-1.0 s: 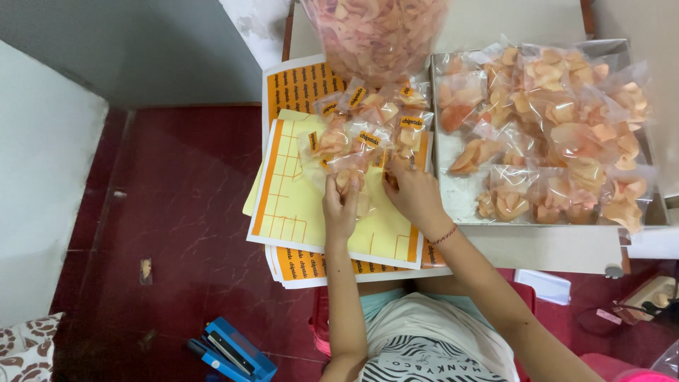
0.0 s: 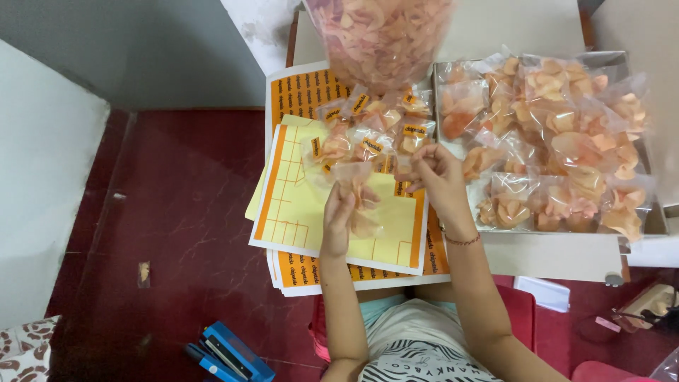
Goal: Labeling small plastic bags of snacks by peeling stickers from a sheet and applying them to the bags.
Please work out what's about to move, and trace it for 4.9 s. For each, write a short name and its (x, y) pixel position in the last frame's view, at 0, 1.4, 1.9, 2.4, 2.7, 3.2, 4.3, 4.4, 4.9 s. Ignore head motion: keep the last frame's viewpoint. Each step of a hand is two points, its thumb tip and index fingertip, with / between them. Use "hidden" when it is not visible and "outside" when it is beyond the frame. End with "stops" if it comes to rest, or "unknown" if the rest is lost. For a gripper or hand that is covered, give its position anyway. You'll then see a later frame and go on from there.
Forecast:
small clear bag of chips: (359, 197) (398, 181) (408, 183) (409, 182) (410, 181) (408, 180) (398, 194) (397, 194) (393, 189)
orange brand label sticker: (407, 162) (473, 179) (426, 189) (416, 187) (414, 187) (420, 189) (447, 182) (446, 182) (431, 186)
left hand: (351, 192)/(356, 195) (399, 185)/(388, 162) (396, 179)/(411, 166) (392, 179)/(415, 174) (388, 181)/(411, 170) (395, 183)/(404, 159) (406, 188)/(399, 188) (405, 191)/(398, 180) (383, 191)/(382, 191)
right hand: (414, 158)/(413, 156) (488, 171)/(489, 172) (436, 186)/(437, 188) (429, 184)/(429, 181) (428, 182)/(427, 180) (435, 184)/(434, 184) (463, 181)/(461, 183) (461, 181)/(458, 183) (445, 181)/(439, 180)

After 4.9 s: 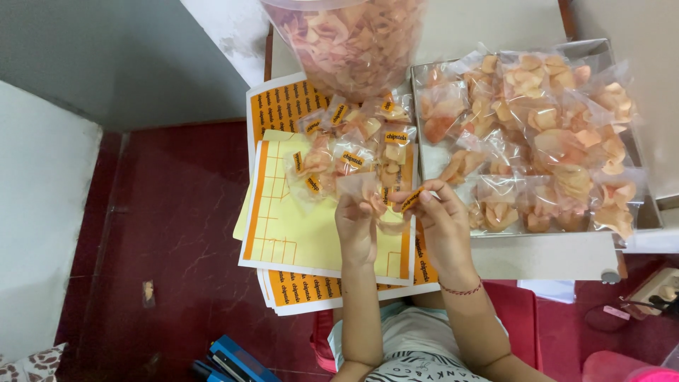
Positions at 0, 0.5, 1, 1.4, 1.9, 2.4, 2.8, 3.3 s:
small clear bag of chips: (376, 202) (383, 199) (390, 202) (387, 202) (384, 208) (384, 216) (386, 217) (390, 208)
orange brand label sticker: (412, 198) (392, 211) (412, 194) (409, 197) (401, 203) (400, 205) (398, 205) (398, 198)
left hand: (365, 205)/(365, 204) (363, 193)/(380, 186) (384, 194)/(379, 183) (376, 200)/(375, 185) (371, 195)/(370, 186) (376, 199)/(369, 193) (375, 199)/(371, 196) (363, 194)/(357, 174)
right hand: (425, 193)/(420, 191) (403, 202)/(399, 204) (426, 189)/(419, 189) (424, 192)/(417, 192) (416, 196)/(411, 199) (414, 197)/(411, 200) (411, 197)/(409, 199) (411, 194)/(410, 192)

